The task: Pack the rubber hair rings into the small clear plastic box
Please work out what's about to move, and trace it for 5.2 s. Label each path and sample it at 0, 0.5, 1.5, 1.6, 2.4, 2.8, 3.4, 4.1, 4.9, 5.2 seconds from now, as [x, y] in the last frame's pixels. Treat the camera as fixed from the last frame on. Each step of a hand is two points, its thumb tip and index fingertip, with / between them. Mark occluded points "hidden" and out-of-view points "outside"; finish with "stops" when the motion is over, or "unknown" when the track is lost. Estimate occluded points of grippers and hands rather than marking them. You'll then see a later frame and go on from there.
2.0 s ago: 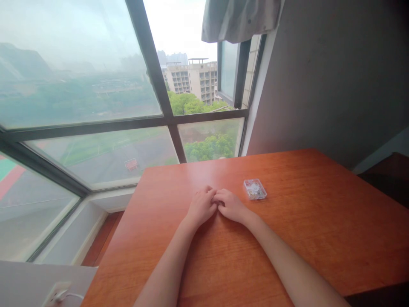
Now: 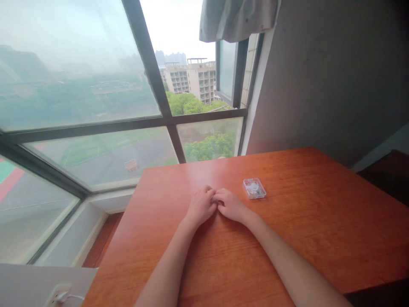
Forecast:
small clear plastic box: [254, 190] [254, 190] [254, 190] [254, 190] [254, 190] [254, 190] [239, 191] [223, 192] [217, 195] [216, 196]
clear plastic box lid: [254, 186] [254, 186] [254, 186] [254, 186] [254, 186] [254, 186] [239, 188] [223, 190] [218, 192] [217, 193]
bunch of rubber hair rings: [254, 189] [254, 189] [254, 189] [254, 189] [254, 189] [254, 189] [240, 192] [224, 194] [217, 195] [216, 196]
left hand: [214, 202]/[217, 199] [214, 202]/[217, 199] [214, 202]/[217, 199] [214, 202]/[217, 200] [214, 202]/[217, 199] [214, 202]/[216, 199] [217, 201]/[218, 197] [219, 205]/[218, 191] [223, 207]/[218, 183] [223, 209]/[218, 183]
right hand: [220, 204]/[211, 206] [220, 204]/[211, 206] [220, 204]/[211, 206] [220, 204]/[211, 206] [220, 204]/[211, 206] [220, 204]/[211, 206] [240, 186]/[238, 180] [220, 198]/[227, 185] [216, 194]/[223, 198] [216, 196]/[225, 202]

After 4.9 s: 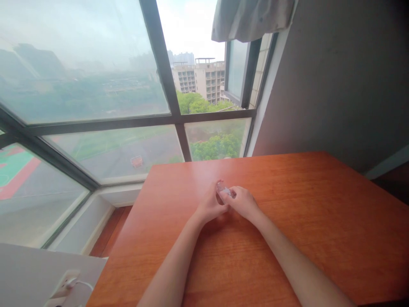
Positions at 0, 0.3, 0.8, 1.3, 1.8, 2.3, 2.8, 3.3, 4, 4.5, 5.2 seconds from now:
small clear plastic box: [224, 194] [223, 195] [221, 192] [183, 187] [183, 192] [181, 181] [181, 182] [201, 187] [217, 191] stops
clear plastic box lid: [225, 191] [224, 192] [224, 189] [225, 187] [226, 187] [226, 188] [224, 186] [235, 183] [233, 192] stops
bunch of rubber hair rings: [224, 194] [224, 195] [222, 194] [185, 188] [190, 199] [191, 192] stops
left hand: [230, 206]/[224, 182] [230, 208]/[225, 182] [229, 204]/[223, 181] [190, 195]/[184, 176] [183, 204]/[189, 183] [187, 187]/[178, 171] [189, 189]/[181, 172] [208, 194]/[201, 177] [216, 198]/[212, 186] [231, 211]/[231, 209] [194, 191]/[192, 186]
right hand: [223, 194]/[229, 198] [222, 196]/[231, 202] [226, 190]/[227, 198] [224, 193]/[227, 198] [223, 194]/[228, 199] [223, 193]/[227, 198] [224, 188]/[220, 190] [233, 182]/[232, 192] [242, 188]/[239, 184] [242, 186]/[238, 181] [237, 188]/[232, 183]

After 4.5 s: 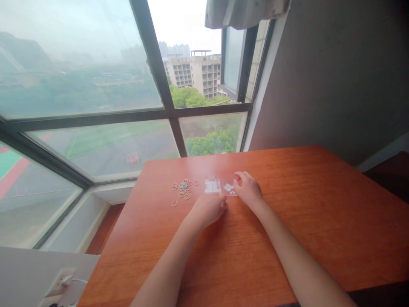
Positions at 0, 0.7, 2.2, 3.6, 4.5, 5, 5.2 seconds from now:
small clear plastic box: [212, 185] [212, 185] [212, 185] [212, 185] [195, 186] stops
clear plastic box lid: [231, 188] [229, 187] [228, 187] [230, 187] [211, 186] stops
bunch of rubber hair rings: [184, 189] [186, 188] [183, 196] [184, 198] [180, 198] stops
left hand: [226, 207]/[226, 204] [189, 187]/[187, 182] [178, 192]/[182, 192] [185, 187]/[182, 183] [189, 182]/[189, 184] [229, 208]/[228, 211] [228, 208]/[227, 211]
right hand: [237, 181]/[234, 176] [232, 183]/[228, 178] [230, 185]/[225, 182] [240, 182]/[241, 181] [222, 192]/[220, 196] [231, 199]/[233, 203] [231, 198]/[232, 202]

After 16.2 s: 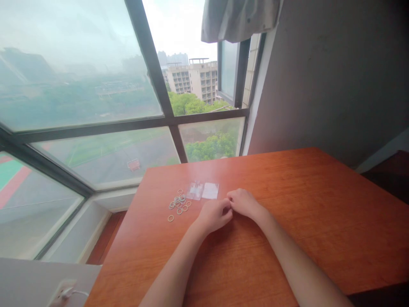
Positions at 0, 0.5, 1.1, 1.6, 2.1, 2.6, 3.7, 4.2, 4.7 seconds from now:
small clear plastic box: [195, 191] [195, 191] [195, 191] [202, 192] [216, 193] [214, 192] [214, 192] [214, 192] [211, 192]
clear plastic box lid: [210, 190] [210, 190] [210, 190] [218, 194] [234, 196] [231, 190] [229, 188] stops
bunch of rubber hair rings: [180, 203] [180, 203] [180, 203] [191, 205] [210, 213] stops
single yellow hair ring: [170, 217] [170, 217] [170, 217] [181, 220] [198, 227] stops
left hand: [228, 212]/[228, 215] [228, 212]/[228, 216] [177, 184]/[179, 185] [195, 185]/[197, 183] [218, 191]/[215, 182] [192, 201]/[190, 200] [199, 205]/[201, 205] [204, 195]/[199, 204] [202, 192]/[198, 202]
right hand: [229, 202]/[232, 206] [229, 202]/[232, 206] [228, 199]/[232, 205] [229, 193]/[231, 199] [240, 188]/[240, 186] [238, 189]/[237, 183] [236, 189]/[233, 182] [235, 189]/[233, 182] [233, 189]/[229, 184]

